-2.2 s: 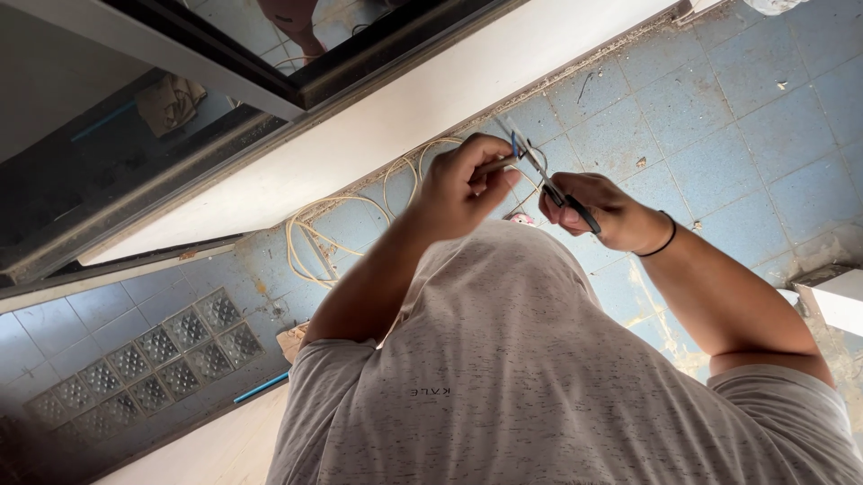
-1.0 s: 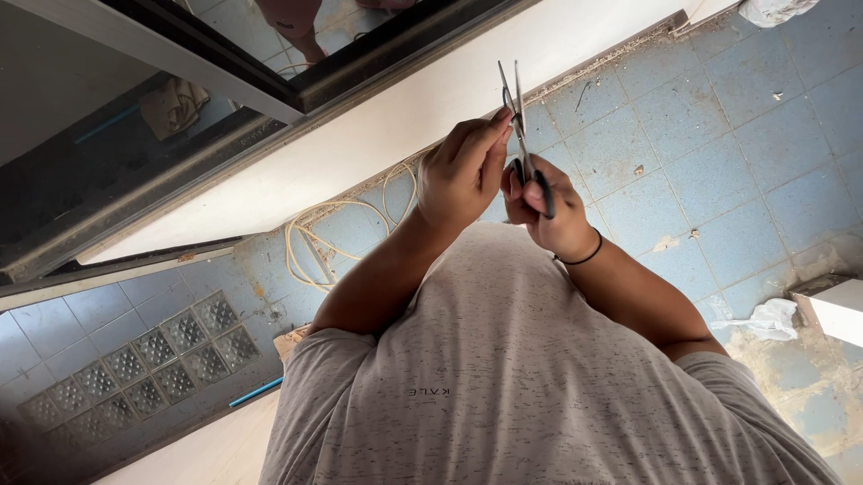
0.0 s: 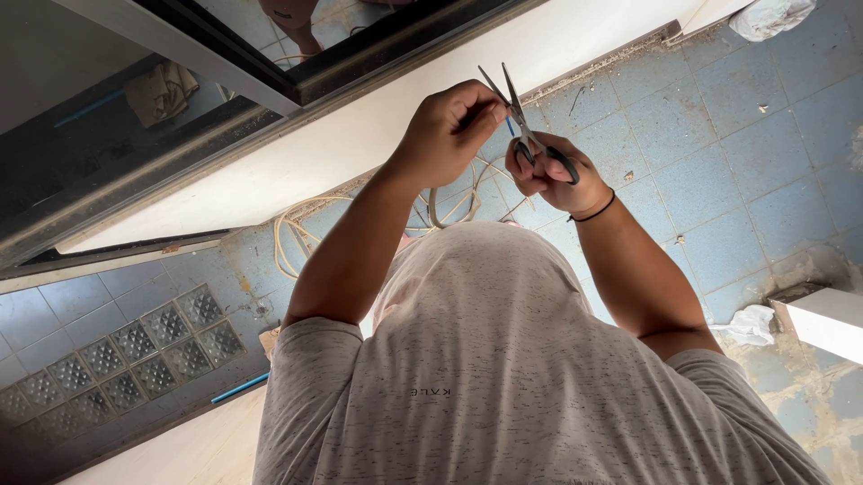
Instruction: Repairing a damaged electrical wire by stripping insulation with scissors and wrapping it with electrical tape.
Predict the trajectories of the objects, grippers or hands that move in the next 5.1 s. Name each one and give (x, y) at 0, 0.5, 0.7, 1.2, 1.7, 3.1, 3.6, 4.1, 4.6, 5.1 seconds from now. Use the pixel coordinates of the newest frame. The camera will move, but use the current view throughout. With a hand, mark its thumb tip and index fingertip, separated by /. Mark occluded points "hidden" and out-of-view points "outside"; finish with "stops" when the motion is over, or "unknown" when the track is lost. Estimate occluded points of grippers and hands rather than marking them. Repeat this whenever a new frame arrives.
black-handled scissors: (527, 133) (533, 135) (533, 134) (528, 142) (534, 139) (537, 141) (547, 163) (554, 162) (565, 99) (561, 101)
long pale electrical cable: (502, 108) (504, 117) (505, 116) (503, 109) (509, 120) (515, 111) (518, 123) (519, 109) (525, 134) (516, 140)
left hand: (500, 111)/(502, 111) (499, 117)/(504, 124) (500, 115)/(507, 123) (506, 116)/(500, 109) (503, 118)/(504, 117) (518, 119)/(514, 104) (519, 132)/(513, 120) (514, 121)/(512, 107) (514, 136)/(517, 132) (513, 148)/(513, 145)
right hand: (557, 164)/(532, 169) (573, 161)/(551, 175) (568, 162)/(552, 177) (538, 163)/(537, 170) (560, 163)/(543, 171) (556, 188)/(537, 188) (564, 212)/(544, 207) (581, 206)/(565, 204) (536, 127)/(544, 114) (550, 130)/(546, 136)

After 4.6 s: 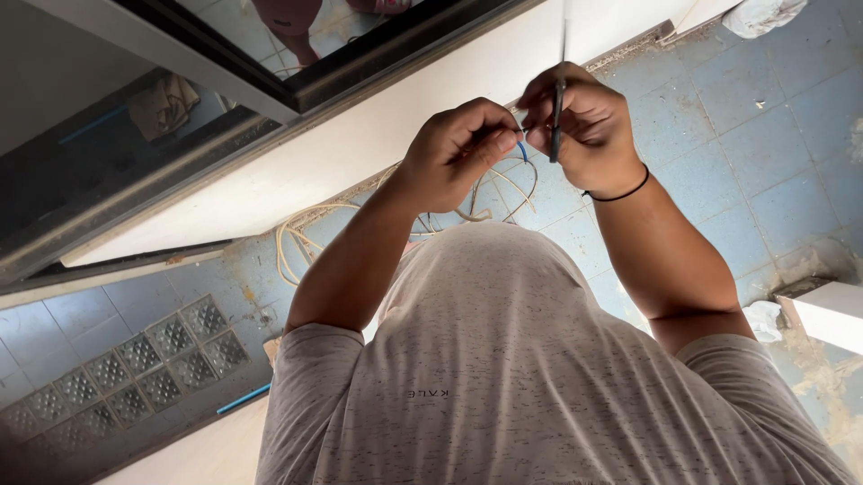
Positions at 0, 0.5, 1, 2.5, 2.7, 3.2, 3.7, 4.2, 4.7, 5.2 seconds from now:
black-handled scissors: (558, 101) (554, 103) (529, 141) (542, 146) (544, 141) (519, 142) (532, 135) (620, 99) (593, 109) (713, 79)
long pale electrical cable: (519, 136) (511, 142) (500, 121) (507, 130) (509, 122) (507, 113) (509, 127) (500, 135) (519, 169) (499, 168)
left hand: (508, 138)/(511, 134) (508, 150)/(507, 147) (484, 117)/(495, 129) (502, 126)/(510, 134) (505, 123)/(512, 127) (504, 118)/(501, 120) (505, 123)/(506, 128) (491, 131)/(493, 136) (514, 174)/(512, 176) (488, 170)/(492, 171)
right hand: (530, 129)/(538, 116) (543, 131)/(540, 138) (524, 193)/(545, 172) (562, 177)/(565, 192) (570, 173)/(566, 186) (516, 175)/(539, 189) (581, 158)/(556, 198) (618, 133)/(589, 157) (548, 163)/(543, 158) (691, 89)/(679, 84)

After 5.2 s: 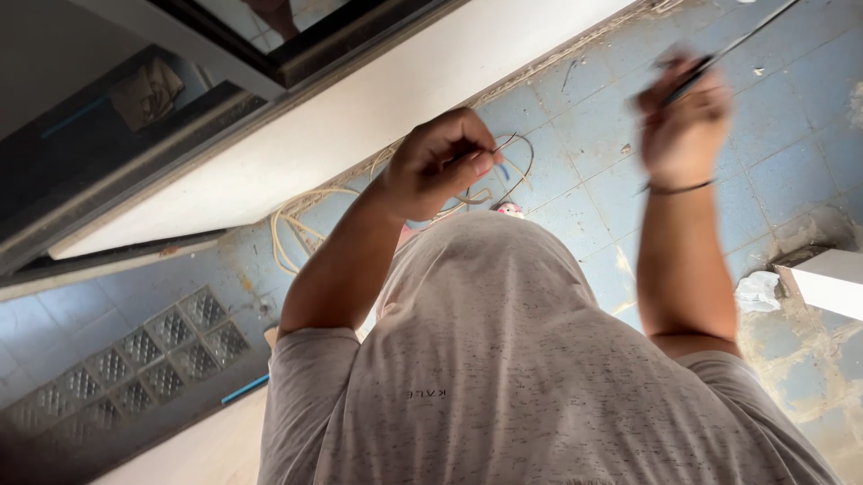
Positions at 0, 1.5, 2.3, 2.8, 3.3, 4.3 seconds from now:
black-handled scissors: (715, 58) (499, 157) (505, 157) (504, 156) (506, 141) (524, 160)
long pale electrical cable: (495, 158) (488, 127) (500, 126) (495, 122) (496, 112) (491, 132)
left hand: (484, 160)/(488, 161) (479, 148)/(480, 133) (500, 139)/(495, 130) (487, 129)/(485, 121) (491, 128)/(493, 123) (490, 133)/(486, 135)
right hand: (692, 69)/(679, 64) (499, 198)/(487, 217) (500, 185)/(485, 205) (496, 182)/(487, 196) (510, 178)/(491, 186) (520, 190)/(520, 185)

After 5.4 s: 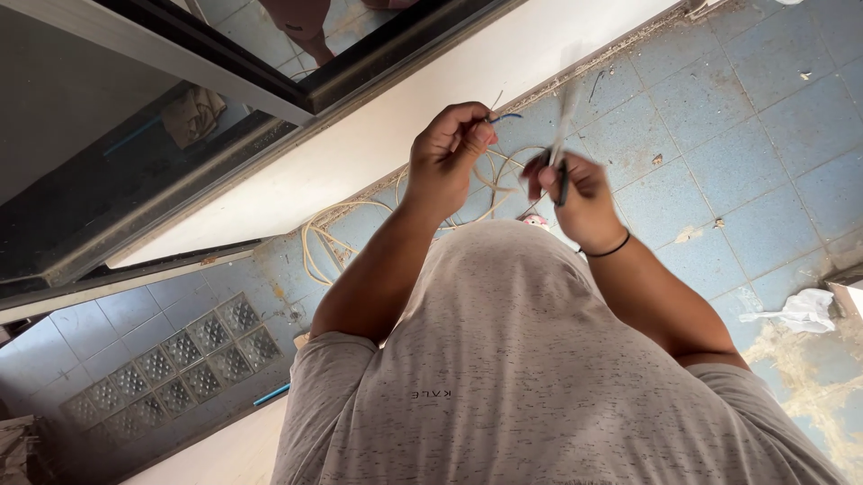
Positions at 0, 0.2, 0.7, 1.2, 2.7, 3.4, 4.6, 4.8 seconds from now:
black-handled scissors: (558, 141) (580, 116) (566, 118) (543, 183) (543, 187) (518, 161) (550, 162) (558, 167)
long pale electrical cable: (487, 121) (492, 133) (502, 135) (484, 144) (507, 155) (506, 125) (507, 144) (512, 151)
left hand: (485, 129)/(489, 118) (489, 141)/(494, 128) (499, 149)/(503, 142) (487, 153)/(476, 142) (512, 170)/(504, 158) (506, 139)/(502, 130) (501, 150)/(504, 148) (503, 155)/(507, 152)
right hand: (541, 177)/(531, 180) (537, 153)/(542, 132) (535, 148)/(548, 143) (578, 222)/(555, 245) (552, 217)/(560, 231) (523, 197)/(514, 215) (588, 178)/(595, 204) (593, 180)/(612, 194)

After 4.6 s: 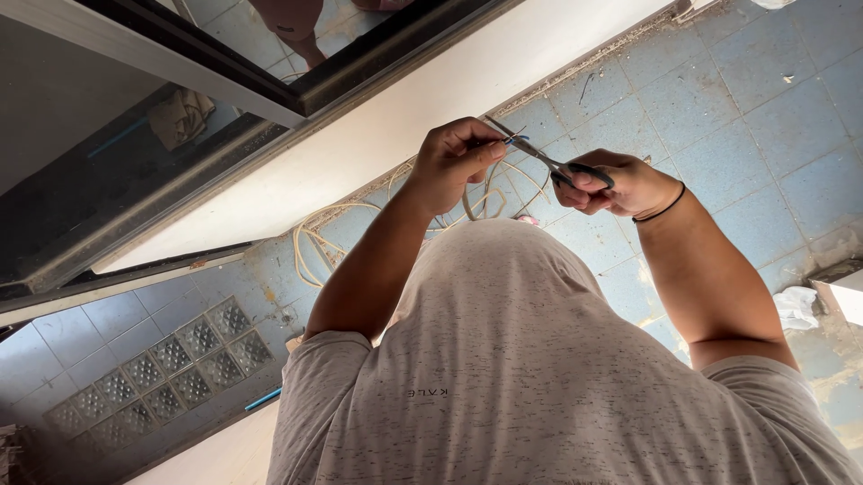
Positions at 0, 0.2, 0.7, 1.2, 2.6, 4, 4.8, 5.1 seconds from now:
black-handled scissors: (547, 160) (555, 165) (526, 160) (520, 153) (612, 182) (585, 196) (559, 182) (547, 180)
long pale electrical cable: (504, 143) (509, 149) (506, 132) (496, 133) (507, 151) (545, 166) (535, 157) (536, 157)
left hand: (499, 149)/(502, 146) (501, 153)/(504, 151) (502, 144)/(504, 136) (486, 136)/(493, 134) (506, 144)/(527, 167) (541, 181)/(536, 170) (533, 169)/(526, 162) (533, 167)/(530, 158)
right hand: (585, 176)/(592, 202) (590, 178)/(608, 192) (524, 187)/(535, 204) (543, 183)/(537, 205) (609, 215)/(606, 226) (594, 225)/(620, 238) (566, 202)/(576, 225) (552, 205)/(551, 231)

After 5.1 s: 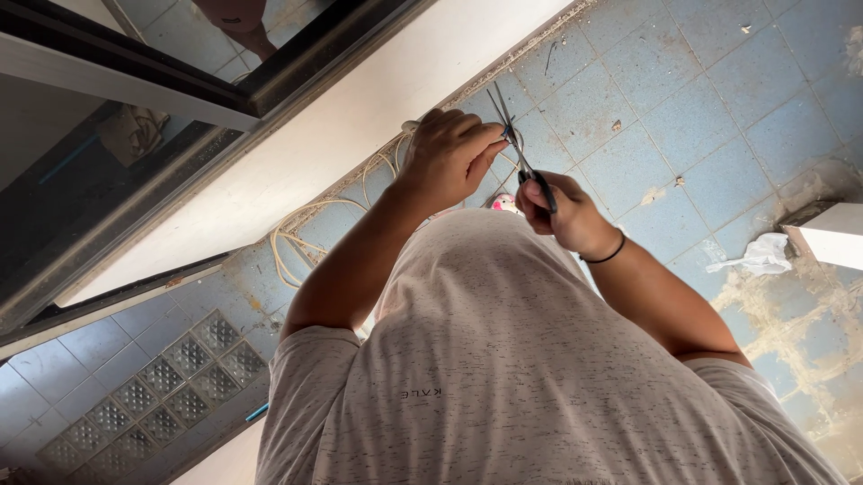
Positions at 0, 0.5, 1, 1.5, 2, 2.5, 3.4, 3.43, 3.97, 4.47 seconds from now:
black-handled scissors: (520, 158) (518, 159) (514, 162) (521, 161) (526, 161) (526, 151) (598, 127) (599, 125) (640, 79) (615, 166)
long pale electrical cable: (506, 135) (506, 130) (508, 140) (506, 145) (507, 138) (513, 132) (486, 137) (487, 140) (458, 139) (415, 154)
left hand: (504, 146)/(500, 137) (508, 142)/(499, 138) (507, 150)/(485, 156) (498, 149)/(497, 159) (502, 145)/(503, 153) (509, 139)/(503, 147) (471, 143)/(478, 154) (473, 145)/(479, 157) (445, 139)/(454, 149) (404, 159)/(416, 160)
right hand: (528, 183)/(531, 209) (518, 186)/(519, 206) (514, 189)/(507, 211) (555, 193)/(543, 219) (540, 181)/(540, 204) (535, 168)/(530, 197) (553, 160)/(549, 148) (551, 157)/(550, 138) (599, 117)/(590, 123) (607, 179)/(598, 178)

